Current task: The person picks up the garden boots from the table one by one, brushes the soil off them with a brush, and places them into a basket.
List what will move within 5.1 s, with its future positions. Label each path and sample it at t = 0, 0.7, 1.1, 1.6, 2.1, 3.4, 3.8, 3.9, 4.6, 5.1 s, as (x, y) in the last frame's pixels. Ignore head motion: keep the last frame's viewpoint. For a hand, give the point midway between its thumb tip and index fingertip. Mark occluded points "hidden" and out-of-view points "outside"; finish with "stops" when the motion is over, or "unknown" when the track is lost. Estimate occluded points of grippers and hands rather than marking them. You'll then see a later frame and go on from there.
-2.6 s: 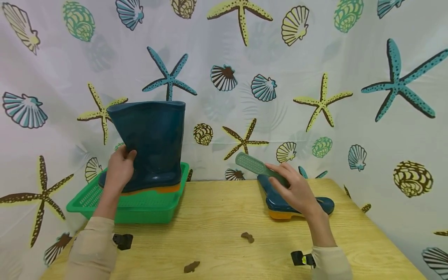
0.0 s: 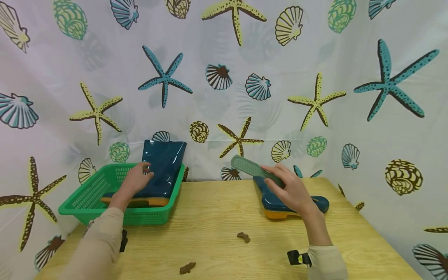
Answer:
blue rubber boot with orange sole: (278, 201) (278, 201) (278, 201) (278, 201) (278, 201) (266, 201) (267, 202) (267, 202) (266, 200) (266, 198)
green scrubbing brush: (257, 171) (261, 169) (262, 169) (264, 168) (268, 167) (264, 169) stops
left hand: (158, 166) (196, 167) (222, 172) (241, 179) (263, 193) (244, 199) (247, 194) (247, 194) (246, 197) (249, 191)
right hand: (263, 173) (267, 171) (267, 171) (268, 171) (273, 170) (269, 171) stops

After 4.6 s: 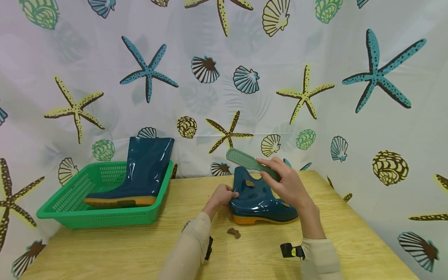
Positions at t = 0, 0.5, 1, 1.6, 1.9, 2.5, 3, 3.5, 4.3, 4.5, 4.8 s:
blue rubber boot with orange sole: (256, 195) (256, 194) (253, 189) (240, 185) (234, 186) (221, 190) (211, 194) (207, 199) stops
green scrubbing brush: (253, 164) (253, 164) (253, 163) (252, 163) (252, 164) (249, 166) (246, 168) (244, 169) (240, 170) (237, 169) (235, 171)
left hand: (237, 193) (239, 186) (238, 181) (223, 176) (217, 176) (208, 183) (196, 191) (192, 182) (188, 185) stops
right hand: (259, 166) (259, 167) (259, 167) (258, 167) (258, 167) (254, 169) (251, 170) (250, 171) (246, 172) (244, 172) (241, 173)

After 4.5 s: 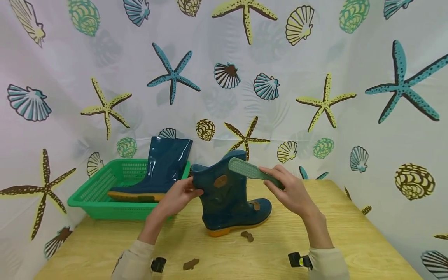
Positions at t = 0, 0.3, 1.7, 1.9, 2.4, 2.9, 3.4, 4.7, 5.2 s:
green scrubbing brush: (255, 172) (254, 174) (248, 179) (248, 181) (248, 175) (244, 183) (247, 181) (245, 180) (243, 187)
right hand: (262, 175) (260, 176) (254, 181) (254, 182) (255, 178) (251, 183) (255, 182) (253, 182) (250, 187)

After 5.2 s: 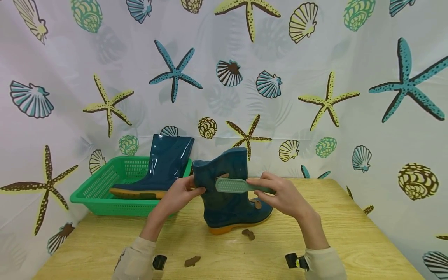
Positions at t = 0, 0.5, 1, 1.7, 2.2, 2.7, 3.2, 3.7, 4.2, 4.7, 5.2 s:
green scrubbing brush: (245, 186) (245, 181) (245, 186) (247, 179) (245, 185) (245, 190) (248, 184) (250, 183) (260, 178) (268, 175) (274, 173)
right hand: (252, 185) (253, 182) (251, 186) (254, 181) (251, 186) (251, 188) (255, 184) (257, 183) (266, 179) (274, 176) (279, 174)

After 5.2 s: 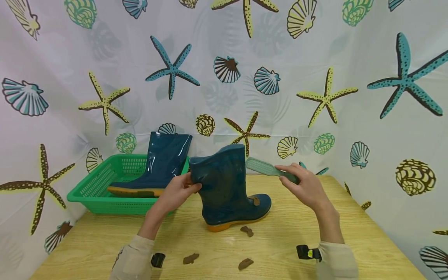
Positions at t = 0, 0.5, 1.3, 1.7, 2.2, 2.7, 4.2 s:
green scrubbing brush: (272, 170) (272, 177) (268, 189) (268, 192) stops
right hand: (277, 172) (276, 178) (271, 188) (271, 190) stops

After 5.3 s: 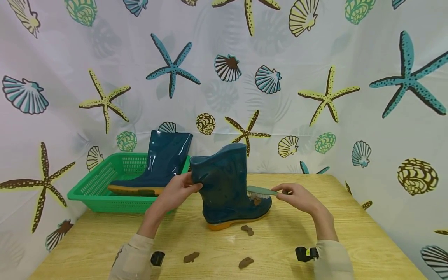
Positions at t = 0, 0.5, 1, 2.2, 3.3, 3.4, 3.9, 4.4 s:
green scrubbing brush: (269, 192) (270, 189) (270, 195) (270, 180) (271, 173) (272, 171) (271, 175) (272, 179)
right hand: (272, 190) (272, 188) (275, 193) (273, 180) (274, 175) (274, 173) (273, 176) (275, 179)

